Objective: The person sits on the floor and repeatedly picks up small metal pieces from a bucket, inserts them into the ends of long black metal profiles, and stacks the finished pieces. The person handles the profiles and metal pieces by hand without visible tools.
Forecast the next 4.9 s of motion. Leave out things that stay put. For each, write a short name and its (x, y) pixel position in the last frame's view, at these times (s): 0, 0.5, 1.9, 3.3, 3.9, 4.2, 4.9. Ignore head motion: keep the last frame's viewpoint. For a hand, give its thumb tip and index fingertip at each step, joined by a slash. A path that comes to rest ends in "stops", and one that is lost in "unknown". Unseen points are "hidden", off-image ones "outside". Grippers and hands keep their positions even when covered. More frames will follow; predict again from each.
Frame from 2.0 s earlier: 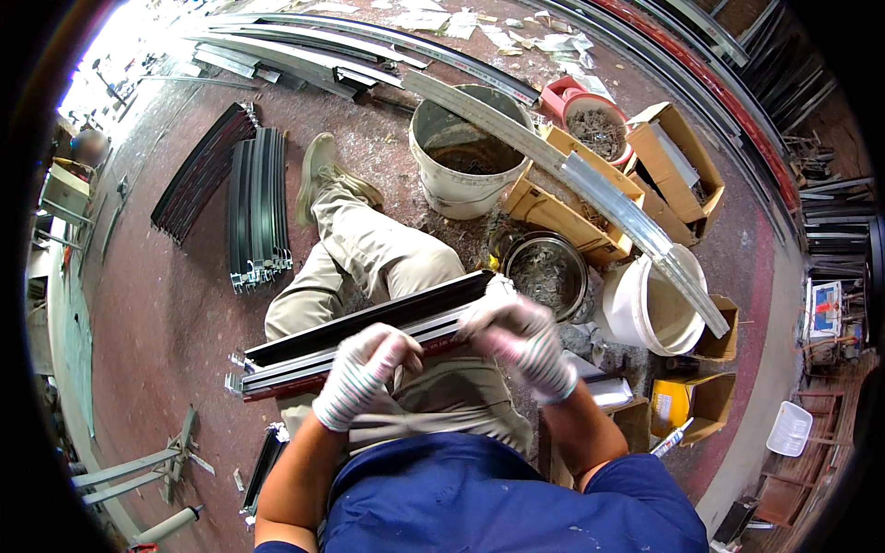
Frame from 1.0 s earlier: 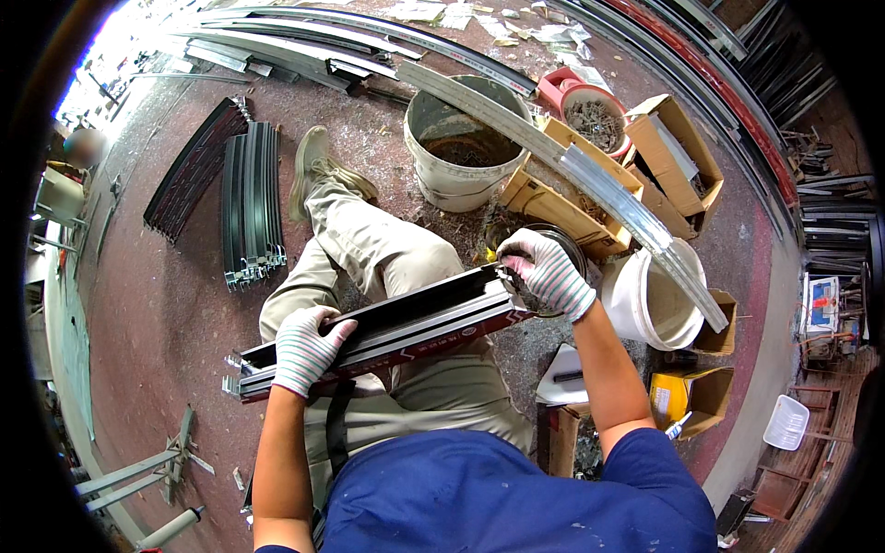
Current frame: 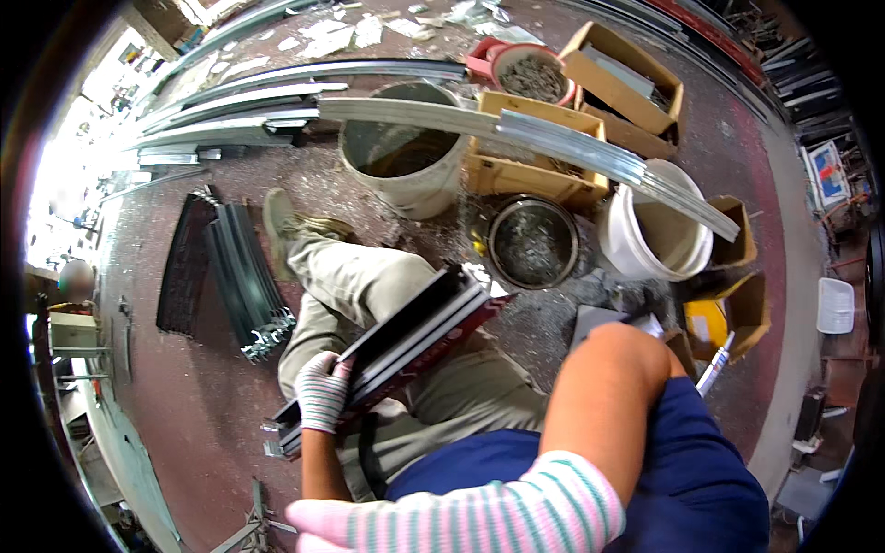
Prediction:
silver corner connector: hidden hidden (584, 217) (489, 271) (487, 267) stops
right hand: outside (629, 183)/(647, 157) (581, 237)/(592, 200) (492, 254)/(501, 263) (491, 245)/(500, 271) (495, 234)/(488, 262) (519, 156)/(535, 124)

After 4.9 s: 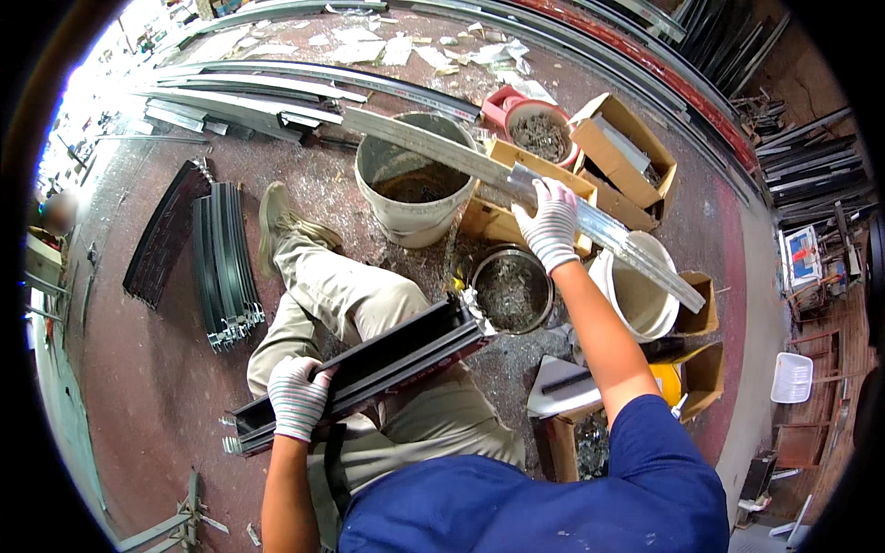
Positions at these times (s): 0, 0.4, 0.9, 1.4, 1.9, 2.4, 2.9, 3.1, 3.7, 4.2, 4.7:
silver ribbed corner bracket: hidden hidden (555, 225) (503, 324) (496, 327) (497, 319) (483, 320) (482, 318) (493, 316) (478, 317) (481, 317)
small thin metal piece: hidden hidden hidden hidden hidden hidden hidden hidden hidden (520, 297) (505, 320)
right hand: (516, 208)/(537, 182) (508, 185)/(519, 163) (555, 236)/(559, 224) (514, 317)/(507, 312) (500, 317)/(499, 316) (534, 300)/(503, 312) (517, 283)/(520, 286) (511, 310)/(518, 304) (519, 308)/(522, 302) (519, 299)/(518, 289) (513, 316)/(508, 310)

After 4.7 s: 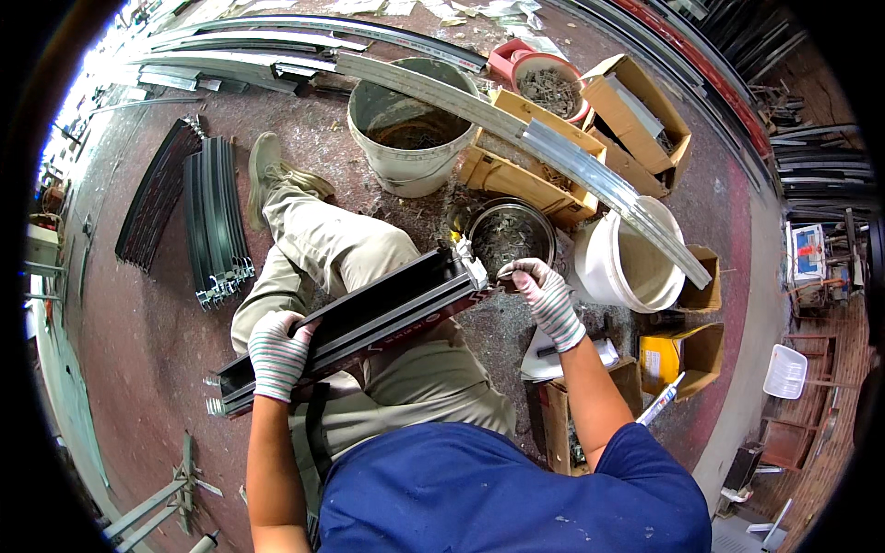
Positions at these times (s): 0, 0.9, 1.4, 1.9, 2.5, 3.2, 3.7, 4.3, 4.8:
black metal profile with red film: (354, 329) (355, 329) (356, 326) (358, 328) (356, 327) (358, 330) (321, 344) (207, 458) (294, 503)
left hand: (314, 324)/(304, 326) (316, 323)/(305, 326) (314, 323)/(304, 326) (313, 321)/(304, 323) (317, 323)/(307, 326) (317, 321)/(307, 325) (357, 299)/(345, 301) (198, 443)/(205, 451) (291, 493)/(298, 500)
right hand: (512, 273)/(506, 266) (502, 287)/(493, 282) (495, 297)/(491, 286) (513, 281)/(503, 269) (513, 280)/(501, 279) (492, 302)/(492, 286) (515, 284)/(519, 266) (445, 235)/(448, 201) (413, 229)/(412, 192)

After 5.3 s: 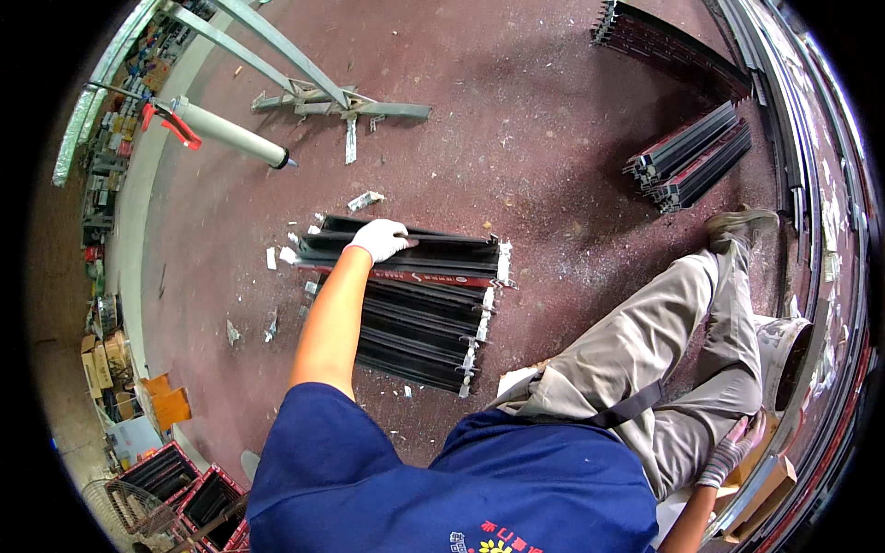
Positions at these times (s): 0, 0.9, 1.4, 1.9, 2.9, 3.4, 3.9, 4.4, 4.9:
black metal profile with red film: (398, 259) (417, 287) (439, 295) (450, 298) (589, 363) stops
black metal profile with red film: hidden hidden hidden (684, 139) (684, 134) (687, 78) (659, 81) (723, 326) (700, 362)
left hand: (415, 244)/(402, 238) (398, 269)/(391, 281) (423, 275)/(414, 287) (432, 278)/(417, 291) (682, 172)/(668, 151) (645, 136)/(629, 129) (650, 146)/(639, 132) (684, 335)/(689, 329) (668, 374)/(677, 368)
right hand: (746, 418)/(763, 412) (747, 423)/(760, 415) (749, 428)/(768, 428) (743, 429)/(760, 427) (729, 433)/(745, 429) (725, 425)/(744, 420) (695, 436)/(710, 441) (660, 435)/(666, 433) (655, 433)/(658, 432)

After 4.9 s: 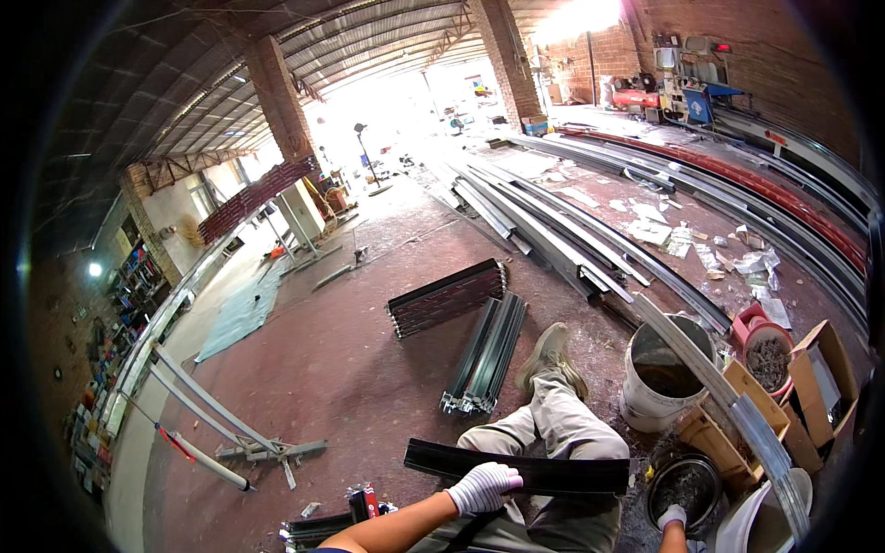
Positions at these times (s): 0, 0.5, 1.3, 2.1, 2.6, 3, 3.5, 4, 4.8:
black metal profile with red film: (517, 471) (515, 474) (541, 482) hidden hidden (535, 483) stops
small thin metal piece: hidden hidden (669, 492) (636, 507) (632, 509) (620, 512) hidden hidden hidden
silver corner connector: hidden hidden hidden hidden hidden hidden hidden (785, 474) (703, 494)
right hand: (661, 519)/(666, 516) (669, 503)/(673, 501) (669, 496)/(675, 487) (641, 514)/(643, 504) (641, 518)/(639, 507) (631, 522)/(625, 510) (757, 476)/(775, 460) (770, 486)/(792, 465) (709, 506)/(722, 485)

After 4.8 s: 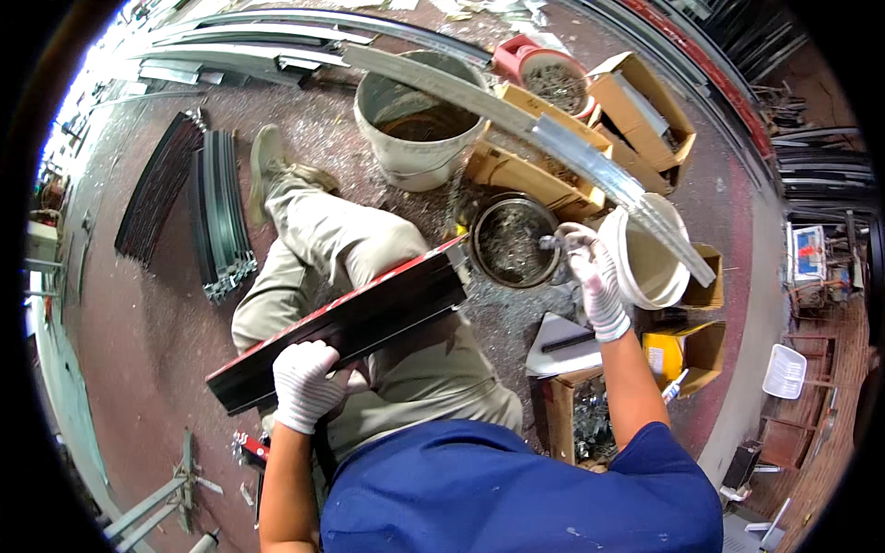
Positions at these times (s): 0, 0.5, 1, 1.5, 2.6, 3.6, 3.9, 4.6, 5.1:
silver corner connector: (552, 242) (480, 285) (475, 286) (473, 286) (474, 291) (468, 277) stops
silver ribbed corner bracket: hidden hidden hidden hidden hidden (560, 137) (545, 184) (469, 249) (464, 249)
right hand: (570, 256)/(572, 226) (496, 287)/(489, 268) (489, 288)/(482, 269) (490, 282)/(479, 272) (524, 277)/(487, 267) (569, 143)/(584, 111) (560, 181)/(565, 163) (489, 250)/(484, 220) (474, 248)/(476, 218)

